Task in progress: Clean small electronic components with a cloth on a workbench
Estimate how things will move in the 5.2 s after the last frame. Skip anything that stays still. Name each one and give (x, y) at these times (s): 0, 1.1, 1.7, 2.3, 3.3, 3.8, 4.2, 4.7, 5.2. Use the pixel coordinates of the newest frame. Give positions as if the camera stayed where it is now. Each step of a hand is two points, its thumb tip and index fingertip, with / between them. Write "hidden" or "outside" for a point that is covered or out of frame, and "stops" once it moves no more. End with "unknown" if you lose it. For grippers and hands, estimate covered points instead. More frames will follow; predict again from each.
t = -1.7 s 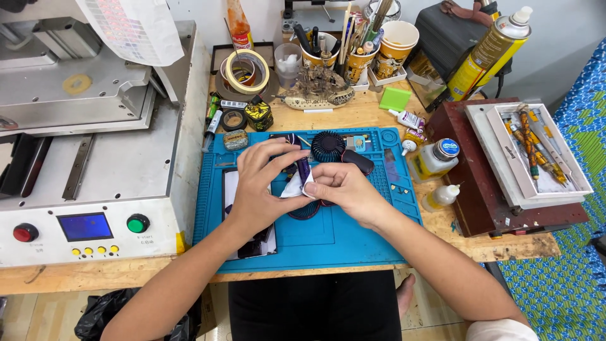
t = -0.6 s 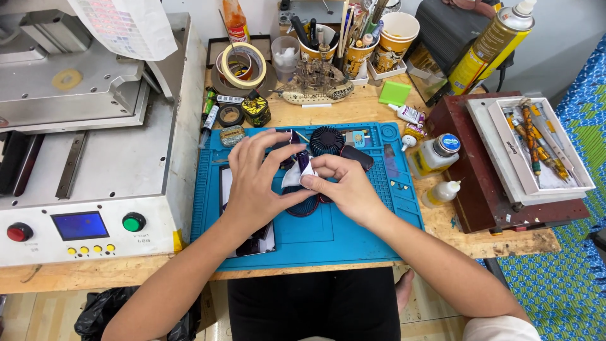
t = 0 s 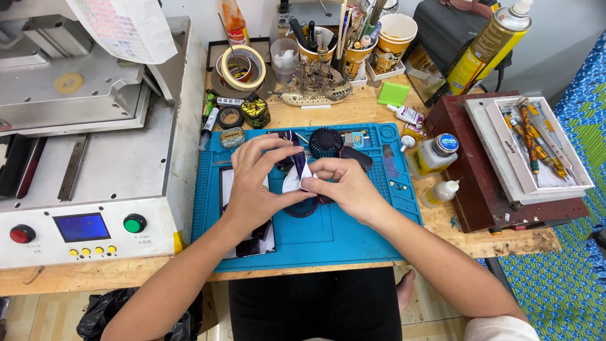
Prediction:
white cleaning cloth: (296, 179) (306, 171) (315, 161) (318, 166) (305, 186) (315, 181) (312, 181) stops
purple cylindrical battery: (301, 166) (303, 169) (309, 178) (298, 174) (303, 176) (311, 184) stops
left hand: (313, 190)/(302, 148) (313, 193)/(305, 148) (320, 196)/(308, 154) (312, 195)/(294, 147) (317, 200)/(303, 150) (321, 210)/(312, 159) (321, 210)/(313, 161) (319, 202)/(309, 156) (322, 212)/(309, 159)
right hand: (303, 180)/(300, 175) (302, 178)/(302, 167) (314, 164)/(309, 163) (332, 150)/(309, 163) (313, 175)/(299, 176) (326, 166)/(319, 180) (323, 164)/(318, 181) (314, 170)/(312, 182) (311, 173)/(315, 193)

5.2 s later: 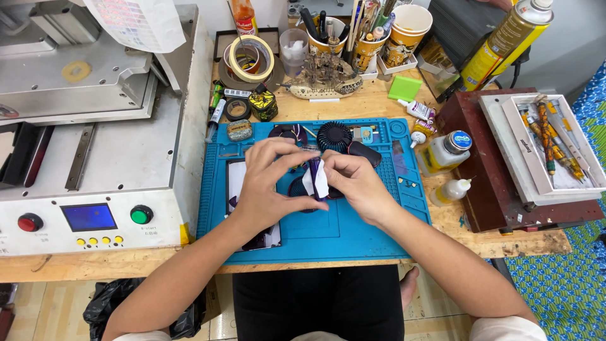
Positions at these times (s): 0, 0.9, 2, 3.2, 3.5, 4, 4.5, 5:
white cleaning cloth: (318, 179) (308, 180) (315, 176) (328, 158) (329, 164) (323, 167) (312, 175) (320, 174)
purple cylindrical battery: (315, 177) (307, 164) (321, 187) hidden hidden (249, 177) hidden hidden
left hand: (328, 206)/(316, 152) (313, 177)/(303, 149) (328, 202)/(320, 159) (298, 184)/(265, 105) (289, 278)/(228, 211) (305, 245)/(254, 194) (298, 169)/(311, 160) (305, 170)/(315, 172)
right hand: (318, 166)/(321, 187) (308, 180)/(317, 180) (317, 167)/(314, 177) (337, 143)/(326, 158) (338, 153)/(327, 164) (334, 158)/(310, 165) (316, 167)/(317, 184) (320, 164)/(318, 161)

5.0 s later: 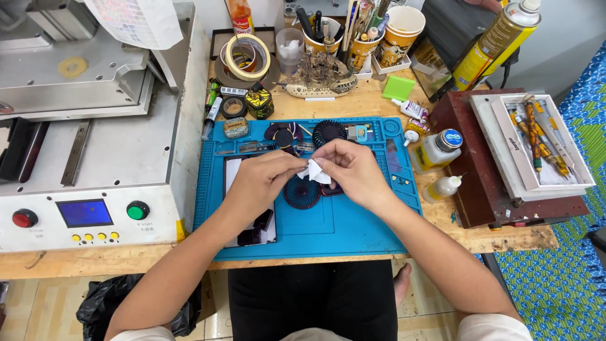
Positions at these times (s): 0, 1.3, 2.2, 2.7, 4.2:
white cleaning cloth: (315, 171) (303, 160) (306, 171) (316, 164) (348, 141)
left hand: (300, 167)/(310, 168) (299, 163)/(308, 151) (298, 171)/(303, 166) (299, 166)/(312, 152) (315, 227)/(319, 170)
right hand: (315, 162)/(313, 158) (312, 164)/(311, 158) (310, 162)/(309, 146) (333, 136)/(329, 171) (353, 123)/(349, 137)

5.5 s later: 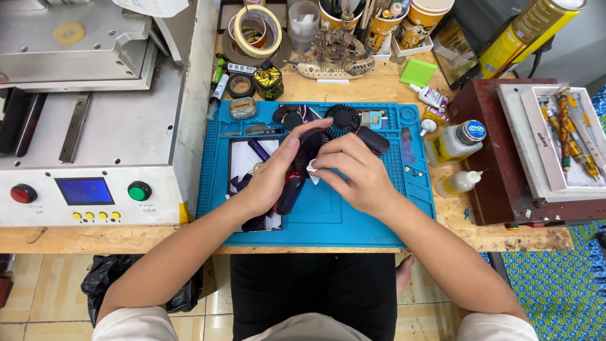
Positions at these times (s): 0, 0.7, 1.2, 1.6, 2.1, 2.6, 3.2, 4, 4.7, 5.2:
white cleaning cloth: (312, 171) (301, 155) (311, 142) (303, 153) (306, 148) (312, 139) (300, 147) (308, 134) (291, 160) (298, 151)
dark handheld fan shell with red trim: (300, 169) (288, 162) (298, 166) (295, 168) (296, 167) (296, 165) (286, 157) (292, 166) (286, 158) (286, 161)
left hand: (292, 137)/(323, 117) (282, 114)/(313, 112) (296, 126)/(322, 127) (293, 124)/(318, 123) (294, 122)/(319, 122) (294, 122)/(320, 122) (277, 114)/(309, 107) (292, 124)/(315, 123) (279, 115)/(303, 109) (279, 116)/(309, 112)
right hand: (312, 166)/(309, 162) (299, 145)/(303, 141) (309, 132)/(313, 127) (302, 145)/(303, 142) (305, 137)/(308, 133) (315, 129)/(317, 124) (302, 143)/(302, 137) (315, 134)/(313, 131) (297, 157)/(299, 157) (303, 149)/(305, 147)

